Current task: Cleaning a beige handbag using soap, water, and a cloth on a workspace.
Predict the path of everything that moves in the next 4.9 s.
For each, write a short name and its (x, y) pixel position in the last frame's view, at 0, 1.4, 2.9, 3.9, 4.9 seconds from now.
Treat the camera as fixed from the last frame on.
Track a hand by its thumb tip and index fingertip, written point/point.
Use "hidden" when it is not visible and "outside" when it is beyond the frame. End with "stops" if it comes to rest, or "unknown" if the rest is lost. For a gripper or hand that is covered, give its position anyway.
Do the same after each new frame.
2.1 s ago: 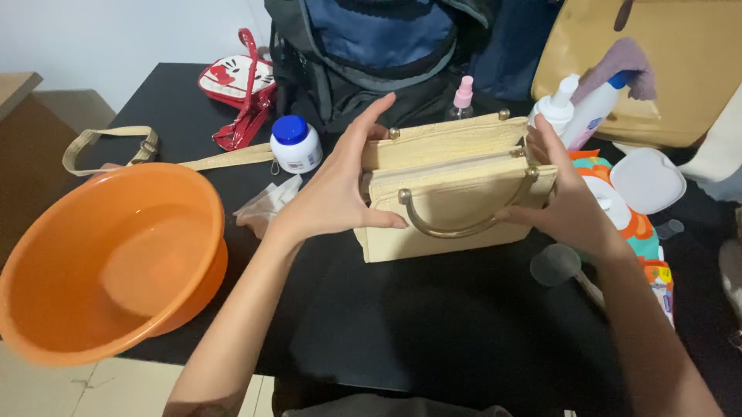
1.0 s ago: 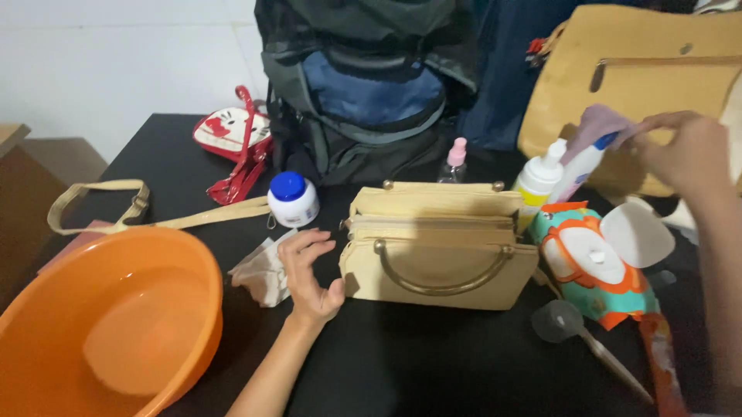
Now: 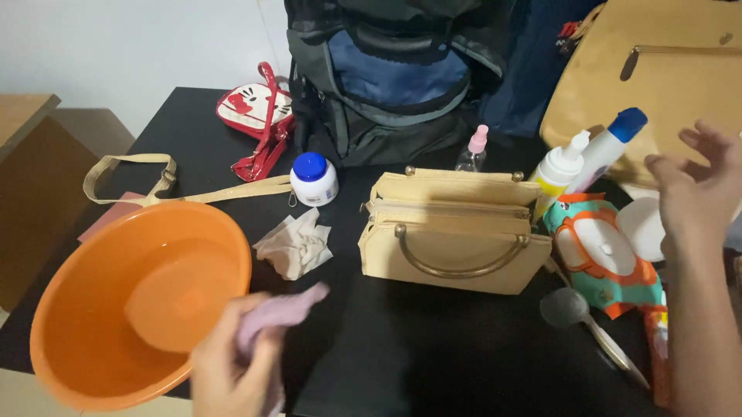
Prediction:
purple and grey cloth: (276, 319) (384, 207) (176, 370) (323, 228) (397, 242)
white soap bottle with blue flip cap: (604, 151) (654, 274) (406, 325) (469, 283) (467, 303)
orange plastic basin: (141, 301) (141, 301) (257, 279) stops
beige handbag with metal handles: (452, 232) (452, 174) stops
left hand: (278, 328)/(283, 312) (407, 208)/(377, 194) (183, 338)/(165, 350) (311, 220)/(342, 206) (478, 280)/(459, 243)
right hand: (645, 159)/(684, 132) (696, 304)/(734, 252) (406, 300)/(368, 268) (437, 322)/(458, 261) (439, 331)/(472, 297)

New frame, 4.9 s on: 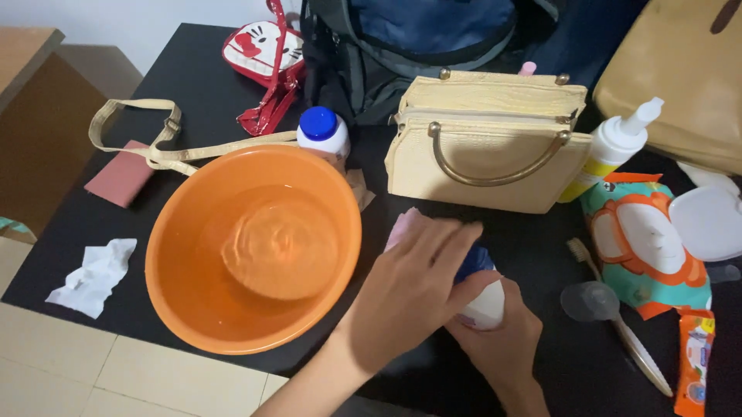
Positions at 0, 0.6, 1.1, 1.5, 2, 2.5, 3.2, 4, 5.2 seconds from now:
purple and grey cloth: (403, 227) (403, 227) (424, 233) (443, 227) (285, 221) (258, 248) (273, 232) (308, 241) (268, 250)
white soap bottle with blue flip cap: (480, 290) (470, 311) (519, 303) (521, 299) (504, 283) (362, 174) (349, 130) (334, 140) (290, 132)
left hand: (495, 277)/(478, 231) (453, 248)/(468, 251) (419, 253)/(408, 238) (422, 229)/(418, 227) (273, 203)/(270, 186) (266, 238)/(250, 208) (227, 194)/(270, 189) (279, 252)/(297, 240) (224, 212)/(257, 218)
right hand: (446, 312)/(486, 280) (446, 321)/(490, 292) (463, 311)/(513, 286) (465, 310)/(518, 282) (469, 302)/(522, 261) (387, 179)/(375, 142) (361, 129)/(325, 107) (350, 136)/(306, 121) (308, 106)/(256, 113)

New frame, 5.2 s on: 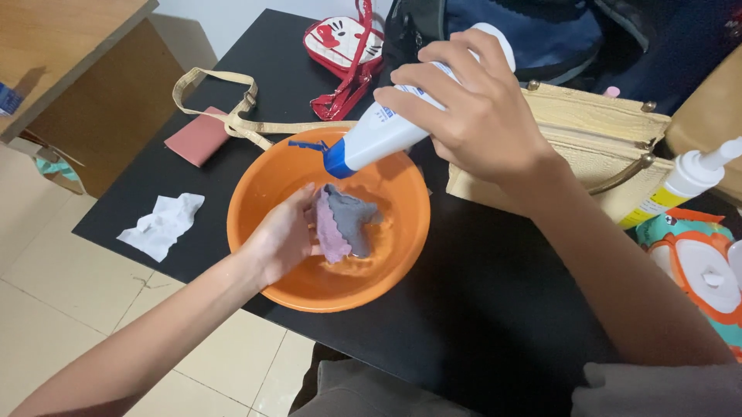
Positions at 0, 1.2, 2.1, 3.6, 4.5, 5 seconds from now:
purple and grey cloth: (344, 224) (348, 225) (351, 224) (337, 225) (332, 202) (344, 195)
white soap bottle with blue flip cap: (406, 114) (411, 122) (402, 152) (396, 186) (546, 249) (541, 242)
left hand: (309, 182)/(334, 193) (305, 171)/(345, 190) (331, 168)/(342, 186) (351, 171)/(345, 189) (350, 184)/(332, 187) (348, 207)/(358, 185)
right hand: (423, 93)/(387, 91) (441, 119)/(398, 100) (403, 182)/(409, 137) (404, 201)/(401, 165) (508, 268)/(555, 237) (527, 236)/(577, 175)

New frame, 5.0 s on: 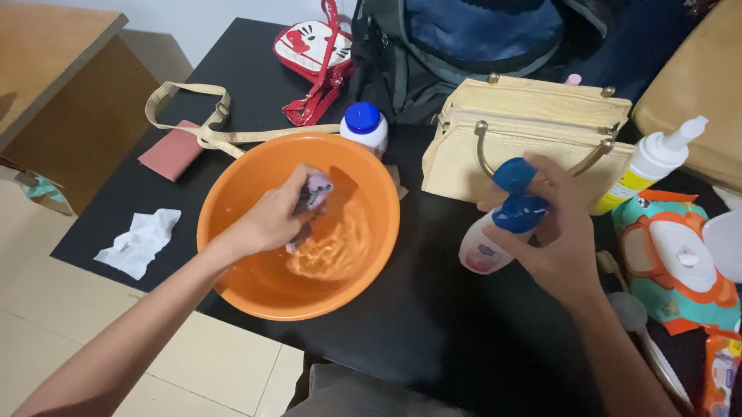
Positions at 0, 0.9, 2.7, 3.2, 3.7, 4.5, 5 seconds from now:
purple and grey cloth: (311, 199) (314, 210) (328, 217) (328, 220) (322, 209) (320, 203) (309, 226)
white soap bottle with blue flip cap: (501, 234) (503, 233) hidden (667, 186) stops
left hand: (316, 211)/(325, 189) (320, 217)/(317, 214) (353, 214)/(319, 237) (343, 222)/(317, 235) (323, 238)/(338, 193) (323, 185)/(322, 193) (301, 241)/(306, 232)
right hand: (488, 229)/(529, 165) (482, 231)/(516, 209) unknown

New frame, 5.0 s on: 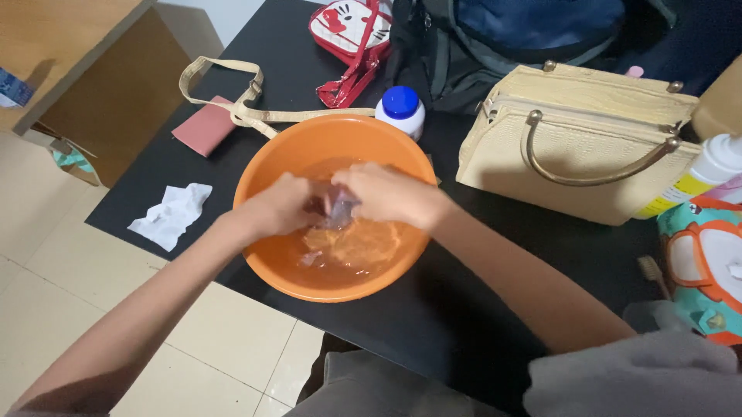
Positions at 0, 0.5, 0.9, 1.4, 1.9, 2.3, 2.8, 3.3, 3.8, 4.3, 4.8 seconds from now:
purple and grey cloth: (336, 207) (340, 190) (344, 224) (362, 168) (362, 153) (336, 168) (350, 211) (356, 200) (348, 197) (356, 226) (349, 193)
left hand: (327, 222)/(332, 214) (307, 193)/(317, 183) (330, 221)/(326, 221) (354, 187)/(352, 173) (342, 197)/(324, 179) (335, 252)/(317, 238) (345, 229)/(335, 210) (345, 212)/(339, 202) (306, 178)/(310, 171) (329, 228)/(322, 216) (339, 172)/(332, 164)
right hand: (354, 214)/(341, 195) (353, 183)/(373, 182) (359, 233)/(348, 221) (358, 142)/(339, 142) (329, 138)/(347, 178) (324, 172)/(328, 166) (339, 230)/(345, 208) (342, 192)/(350, 171) (379, 198)/(366, 198) (355, 224)/(356, 223) (351, 151)/(337, 165)

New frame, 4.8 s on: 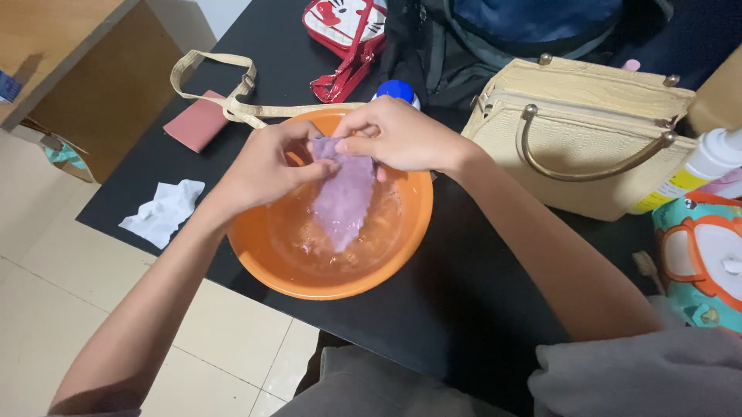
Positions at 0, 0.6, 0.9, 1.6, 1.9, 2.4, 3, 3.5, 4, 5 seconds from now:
purple and grey cloth: (342, 189) (328, 176) (342, 207) (353, 213) (346, 197) (342, 180) (338, 157) (322, 168) (328, 169) (339, 171)
left hand: (333, 167)/(325, 159) (317, 170)/(318, 154) (311, 199)/(304, 191) (322, 227)/(335, 187) (338, 198)/(339, 188) (335, 188)/(333, 189) (292, 163)/(294, 189) (283, 162)/(297, 195) (286, 162)/(296, 199) (295, 164)/(297, 199)
right hand: (344, 146)/(330, 160) (349, 133)/(342, 142) (355, 186)/(345, 180) (366, 217)/(366, 213) (343, 186)/(355, 195) (309, 134)/(320, 166) (308, 143)/(309, 157) (304, 140)/(332, 182) (321, 227)/(317, 196) (336, 160)/(328, 141)

